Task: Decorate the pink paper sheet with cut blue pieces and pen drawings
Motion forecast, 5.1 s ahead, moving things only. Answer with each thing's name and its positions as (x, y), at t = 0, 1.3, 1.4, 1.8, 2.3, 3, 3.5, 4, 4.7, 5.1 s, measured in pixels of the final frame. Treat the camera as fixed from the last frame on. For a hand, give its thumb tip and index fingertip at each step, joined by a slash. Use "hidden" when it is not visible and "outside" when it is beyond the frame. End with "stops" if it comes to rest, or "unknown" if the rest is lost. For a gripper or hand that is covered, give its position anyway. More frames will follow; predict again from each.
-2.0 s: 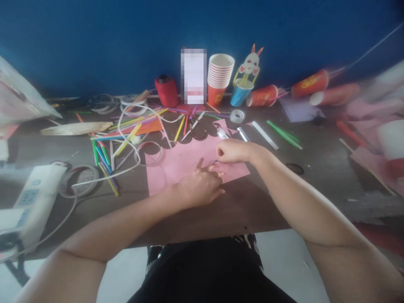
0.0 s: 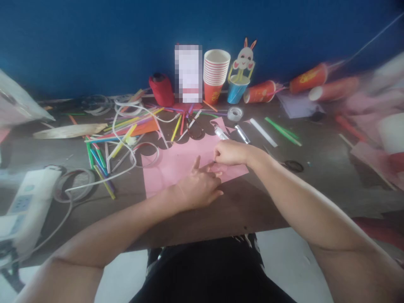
black and clear pen: hidden hidden hidden hidden hidden hidden (227, 135) (227, 176) (241, 164) (235, 155)
pen cap: hidden hidden hidden hidden hidden hidden hidden (217, 184) (218, 175) (218, 176)
left hand: (222, 192)/(218, 184) (222, 194)/(225, 180) (222, 194)/(224, 181) (221, 194)/(222, 180) (222, 191)/(223, 182) (220, 195)/(230, 175) (220, 196)/(223, 179) (225, 192)/(226, 176) (221, 181)/(220, 174) (219, 179)/(221, 176)
right hand: (220, 160)/(224, 166) (224, 163)/(217, 163) (229, 158)/(220, 156) (233, 160)/(222, 157) (231, 162)/(221, 158) (294, 131)/(287, 128) (227, 139)/(228, 138) (220, 185)/(220, 185) (224, 172)/(217, 170) unknown

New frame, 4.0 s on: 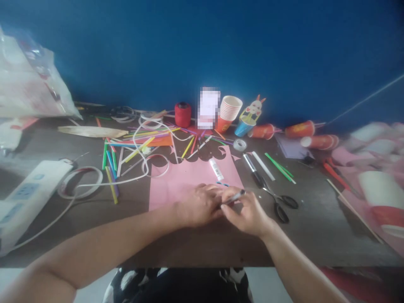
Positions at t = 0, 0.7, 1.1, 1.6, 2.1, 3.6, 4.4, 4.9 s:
black and clear pen: (232, 199) (247, 189) (242, 180) (237, 171) (242, 170) (240, 176) stops
pen cap: (222, 205) (225, 195) (223, 198) (222, 208) (221, 211) (223, 215) stops
white glue stick: (217, 170) (217, 170) (217, 170) (225, 162) (237, 150) stops
left hand: (229, 214)/(230, 199) (226, 203)/(225, 196) (224, 200)/(225, 198) (222, 208)/(219, 201) (222, 211)/(220, 202) stops
right hand: (226, 205)/(227, 205) (232, 194)/(228, 190) unknown

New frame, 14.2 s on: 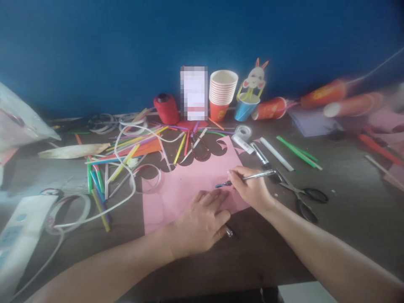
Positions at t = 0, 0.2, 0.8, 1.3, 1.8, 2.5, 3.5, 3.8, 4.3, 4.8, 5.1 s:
left hand: (226, 228)/(225, 216) (226, 228)/(226, 217) (227, 228)/(225, 217) (226, 228)/(226, 216) (228, 230)/(225, 216) (227, 229)/(226, 216) (227, 229)/(225, 216) (227, 229)/(226, 215) (227, 230)/(233, 211) stops

